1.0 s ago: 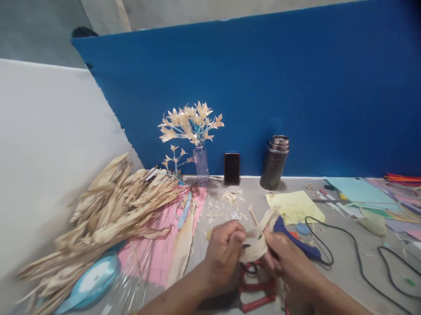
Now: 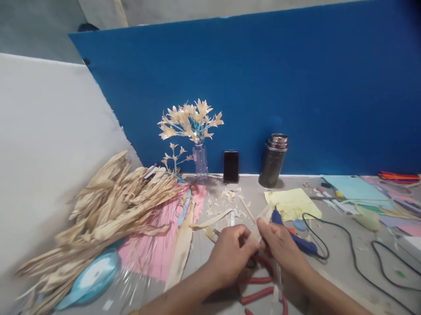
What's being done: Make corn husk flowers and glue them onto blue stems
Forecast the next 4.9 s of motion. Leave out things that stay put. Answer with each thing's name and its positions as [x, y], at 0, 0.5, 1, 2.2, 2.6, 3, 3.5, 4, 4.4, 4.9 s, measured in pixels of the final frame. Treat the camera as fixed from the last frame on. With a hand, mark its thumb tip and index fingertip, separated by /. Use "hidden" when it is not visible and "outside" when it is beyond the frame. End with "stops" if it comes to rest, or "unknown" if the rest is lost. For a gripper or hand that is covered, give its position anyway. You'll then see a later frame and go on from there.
wide pale corn husk strip: [256, 234] [261, 228] [257, 229] [245, 217] [245, 229] [251, 223] [255, 229] [247, 216] [241, 221] [249, 236]
thin wooden stick: [252, 217] [253, 231] [292, 218] [265, 217] [260, 237] [259, 236] [250, 236] [297, 216] [264, 221] [275, 214]
left hand: [259, 241]/[254, 246] [262, 242]/[256, 254] [252, 233]/[243, 245] [244, 223]/[237, 238] [250, 233]/[248, 241] [253, 237]/[248, 243] [260, 246]/[262, 258] [249, 228]/[243, 241] [236, 216]/[234, 217] [242, 233]/[235, 233]
right hand: [257, 218]/[266, 245] [256, 224]/[266, 258] [286, 199]/[296, 222] [275, 206]/[267, 229] [257, 226]/[254, 244] [258, 229]/[256, 247] [254, 231]/[271, 259] [286, 198]/[288, 222] [254, 236]/[262, 242] [267, 226]/[274, 232]

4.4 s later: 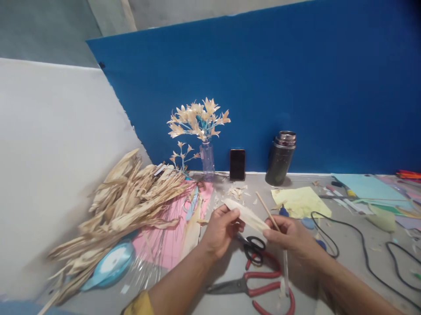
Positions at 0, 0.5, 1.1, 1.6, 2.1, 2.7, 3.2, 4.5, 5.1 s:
wide pale corn husk strip: [247, 216] [256, 231] [267, 222] [264, 230] [260, 216] [271, 224] [265, 230] [247, 210] [254, 213]
thin wooden stick: [271, 217] [282, 210] [257, 229] [268, 216] [262, 221] [255, 227] [271, 219] [268, 217] [287, 206]
left hand: [243, 211]/[240, 212] [249, 227]/[242, 228] [261, 228]/[252, 233] [262, 235]/[252, 242] [259, 227]/[251, 232] [264, 233]/[259, 241] [262, 231]/[256, 242] [257, 227]/[254, 223] [233, 207]/[227, 213]
right hand: [261, 231]/[269, 237] [274, 222]/[281, 227] [258, 222]/[269, 247] [269, 217]/[283, 247] [266, 220]/[262, 234] [260, 227]/[271, 251] [276, 214]/[290, 244] [262, 224]/[264, 225] [275, 213]/[285, 223]

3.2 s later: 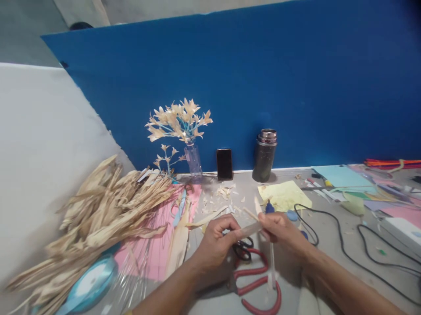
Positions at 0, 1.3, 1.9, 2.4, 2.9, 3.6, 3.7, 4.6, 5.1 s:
wide pale corn husk strip: [249, 229] [232, 211] [240, 213] [246, 231] [231, 214] [231, 210] [230, 210] [236, 210] [234, 221]
thin wooden stick: [255, 218] [253, 215] [270, 203] [269, 209] [260, 206] [262, 172] [263, 162] [226, 212] [231, 216]
left hand: [246, 230]/[242, 242] [242, 227]/[240, 222] [219, 209]/[213, 216] [235, 223]/[240, 237] [228, 213]/[222, 224] [232, 211]/[223, 223] [230, 210]/[222, 223] [233, 214]/[232, 226] [234, 222]/[235, 235]
right hand: [259, 212]/[274, 240] [247, 223]/[250, 224] [260, 211]/[270, 220] [263, 221]/[270, 226] [253, 198]/[253, 213] [254, 165]/[256, 174] [255, 151]/[258, 162] [234, 221]/[238, 235] [235, 218]/[247, 243]

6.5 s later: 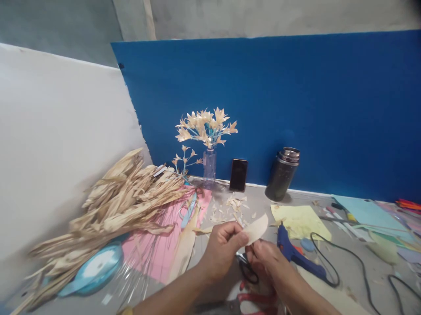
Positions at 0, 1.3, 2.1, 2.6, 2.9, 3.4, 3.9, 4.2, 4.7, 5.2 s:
wide pale corn husk strip: [254, 231] [246, 238] [255, 236] [257, 230] [260, 232] [260, 236] [255, 233] [264, 240] [273, 236] [243, 208]
thin wooden stick: [247, 232] [266, 236] [256, 227] [243, 228] [244, 231] [264, 226] [245, 227] [260, 231] [246, 236] [346, 238]
left hand: [251, 233]/[243, 248] [244, 229]/[245, 227] [252, 237]/[241, 236] [254, 231]/[245, 244] [253, 235]/[248, 247] [251, 235]/[245, 247] [250, 230]/[241, 243] [257, 239]/[245, 252] [263, 245]/[258, 257] [237, 217]/[229, 229]
right hand: [251, 238]/[255, 265] [252, 248]/[261, 255] [258, 231]/[258, 263] [254, 236]/[252, 262] [249, 235]/[251, 267] [270, 228]/[287, 269] [254, 238]/[257, 262] [257, 236]/[274, 264] [259, 237]/[261, 267] [331, 204]/[343, 233]

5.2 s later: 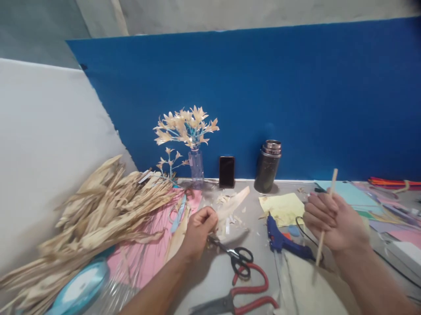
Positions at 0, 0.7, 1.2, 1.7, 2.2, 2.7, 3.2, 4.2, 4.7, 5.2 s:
wide pale corn husk strip: [229, 207] [249, 245] [239, 246] [221, 215] [240, 222] [223, 222] [213, 217] [216, 226] [211, 240] [215, 244]
thin wooden stick: [325, 223] [270, 240] [282, 235] [266, 216] [253, 201] stops
small black-handled scissors: [234, 255] [234, 255] [234, 255] [234, 255] [234, 255] [234, 255] [232, 249] [238, 236] [237, 248] [242, 233]
left hand: [223, 217]/[217, 230] [254, 252]/[242, 253] [236, 254]/[234, 256] [224, 216]/[218, 224] [250, 226]/[240, 233] [232, 225]/[222, 227] [220, 220]/[215, 221] [220, 229]/[216, 235] [211, 214]/[217, 224] [213, 215]/[210, 222]
right hand: [309, 193]/[321, 219] [248, 228]/[258, 240] [276, 200]/[269, 206] [240, 187]/[240, 186] [238, 260]/[230, 248] [265, 307]/[266, 302] [240, 256]/[241, 258] [243, 256]/[248, 254] [239, 263]/[252, 260] [239, 244]/[244, 249]

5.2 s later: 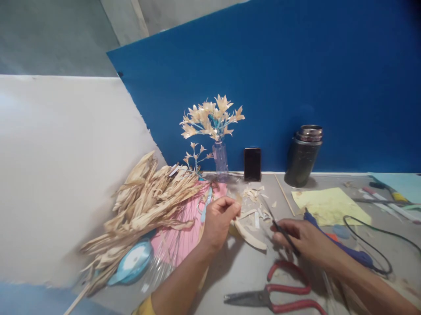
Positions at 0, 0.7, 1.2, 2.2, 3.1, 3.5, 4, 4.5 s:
wide pale corn husk strip: [247, 234] [274, 243] [270, 240] [270, 242] [261, 228] [255, 224] [248, 230] [247, 230]
small black-handled scissors: [276, 226] [289, 220] [290, 218] [288, 214] [284, 220] [269, 226] [259, 238] hidden
left hand: [243, 205]/[240, 212] [279, 251]/[264, 247] [273, 246]/[261, 248] [271, 244]/[265, 243] [272, 237]/[268, 232] [263, 228]/[256, 230] [251, 222]/[247, 225] [250, 223]/[247, 225]
right hand: [272, 237]/[277, 242] [276, 242]/[275, 232] [272, 238]/[274, 231] [279, 235]/[277, 233] [267, 238]/[272, 233] [260, 241]/[267, 244] [253, 251]/[270, 271] unknown

